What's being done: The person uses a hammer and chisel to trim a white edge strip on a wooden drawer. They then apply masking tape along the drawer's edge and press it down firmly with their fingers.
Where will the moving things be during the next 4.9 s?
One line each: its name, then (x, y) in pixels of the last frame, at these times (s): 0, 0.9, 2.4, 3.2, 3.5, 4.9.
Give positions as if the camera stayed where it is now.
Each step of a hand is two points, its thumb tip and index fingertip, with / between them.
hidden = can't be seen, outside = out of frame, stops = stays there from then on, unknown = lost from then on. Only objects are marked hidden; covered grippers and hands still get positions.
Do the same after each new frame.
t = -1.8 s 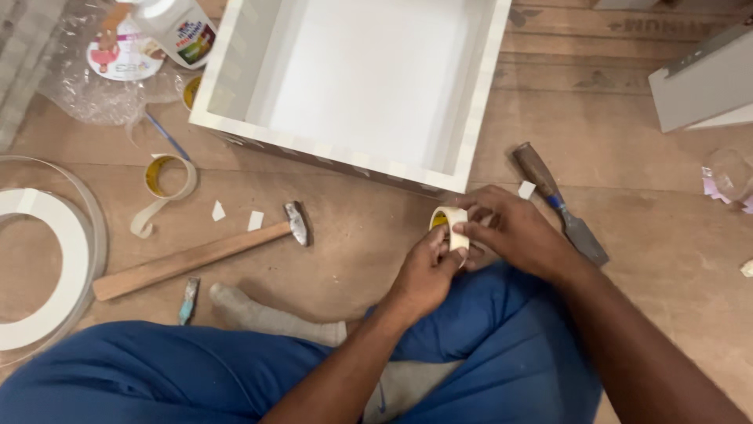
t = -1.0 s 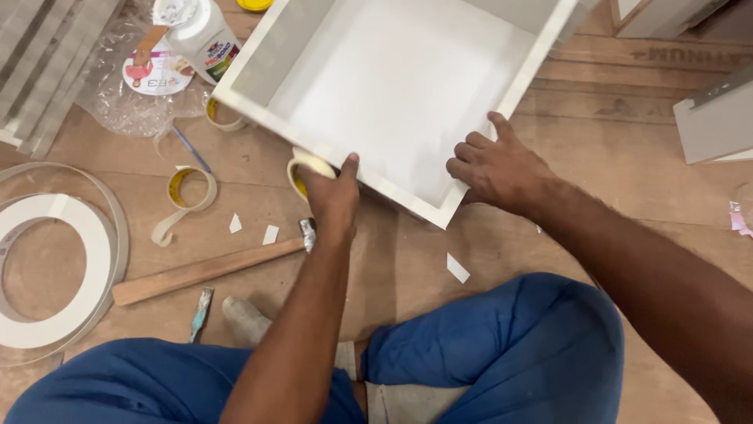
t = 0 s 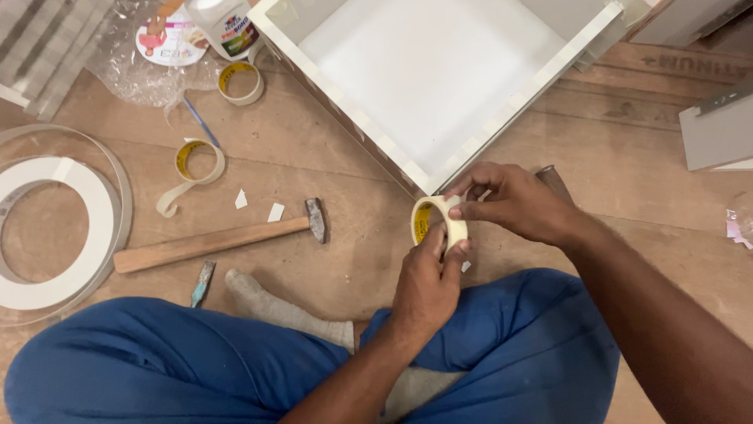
cream masking tape roll: (438, 224) (429, 231) (417, 238) (427, 265) (421, 261) hidden
left hand: (464, 241)/(457, 224) (449, 226)/(445, 235) (446, 235)/(431, 231) (439, 229)/(439, 247) (431, 224)/(432, 236) (410, 201)/(404, 207)
right hand: (454, 214)/(455, 201) (434, 156)/(444, 156) (447, 195)/(445, 175) (444, 216)/(450, 177) (446, 215)/(447, 177) (419, 199)/(438, 170)

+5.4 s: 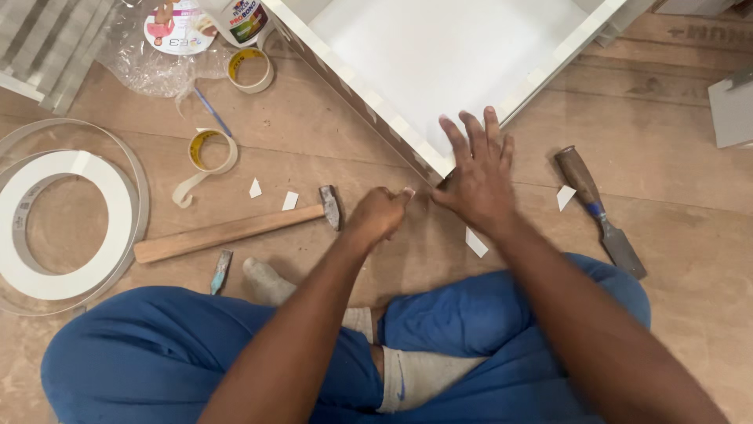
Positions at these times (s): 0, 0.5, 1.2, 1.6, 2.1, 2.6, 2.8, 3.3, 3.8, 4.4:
cream masking tape roll: hidden (442, 221) (423, 210) (421, 209) (421, 202) (422, 201) (423, 200) (433, 192) (434, 190) (469, 45)
left hand: (407, 197)/(398, 214) (462, 233)/(453, 235) (439, 200)/(441, 216) (437, 200)/(440, 220) (436, 195)/(443, 208) (434, 194)/(443, 211) (435, 194)/(443, 211) (444, 184)/(454, 205) (441, 157)/(446, 187) outside/(496, 30)
right hand: (430, 193)/(444, 131) (466, 174)/(476, 178) (433, 145)/(438, 142) (434, 141)/(438, 139) (432, 132)/(437, 132) (428, 145)/(431, 142) (427, 144)/(431, 136) (456, 143)/(442, 142) (452, 154)/(439, 147) (501, 73)/(478, 92)

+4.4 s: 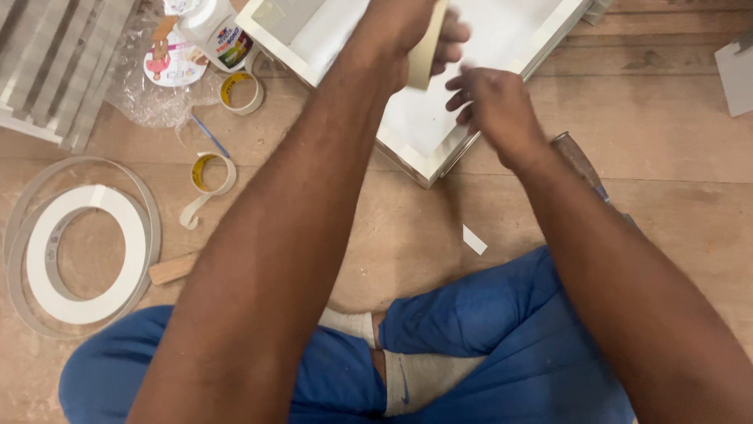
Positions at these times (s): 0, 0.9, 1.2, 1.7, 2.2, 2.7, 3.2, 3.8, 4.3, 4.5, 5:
cream masking tape roll: (426, 47) (426, 208) (414, 219) (408, 220) (407, 218) (408, 216) (407, 216) (404, 214) (428, 232) (427, 242) (436, 248)
left hand: outside/(451, 28) (443, 229)/(447, 229) (428, 227)/(425, 217) (422, 215)/(422, 225) (423, 211)/(421, 221) (425, 211)/(428, 223) (424, 211)/(422, 221) (421, 210)/(422, 221) (427, 212)/(437, 234) (429, 210)/(438, 237) (438, 203)/(451, 231)
right hand: (463, 70)/(448, 91) (424, 132)/(439, 172) (425, 139)/(433, 147) (413, 138)/(417, 138) (412, 137)/(418, 138) (413, 135)/(417, 136) (413, 144)/(414, 145) (402, 142)/(413, 135) (413, 211)/(423, 162) (413, 203)/(426, 162) (430, 202)/(427, 161)

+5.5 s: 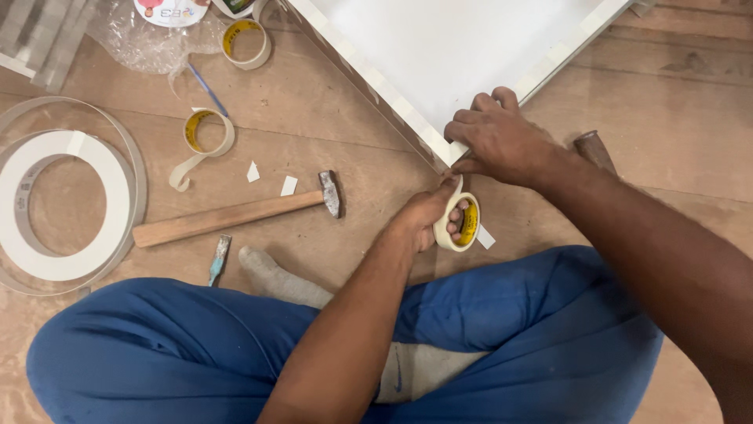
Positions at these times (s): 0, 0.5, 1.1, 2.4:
white wooden drawer: (447, 45) (447, 45) (447, 45) outside
cream masking tape roll: (458, 221) (457, 233) (461, 229) (487, 215)
left hand: (454, 174)/(461, 201) (453, 184)/(462, 216) (462, 180)/(468, 215) (485, 179)/(495, 198)
right hand: (457, 178)/(453, 141) (431, 174)/(454, 134) (445, 170)/(450, 128) (459, 139)/(451, 133)

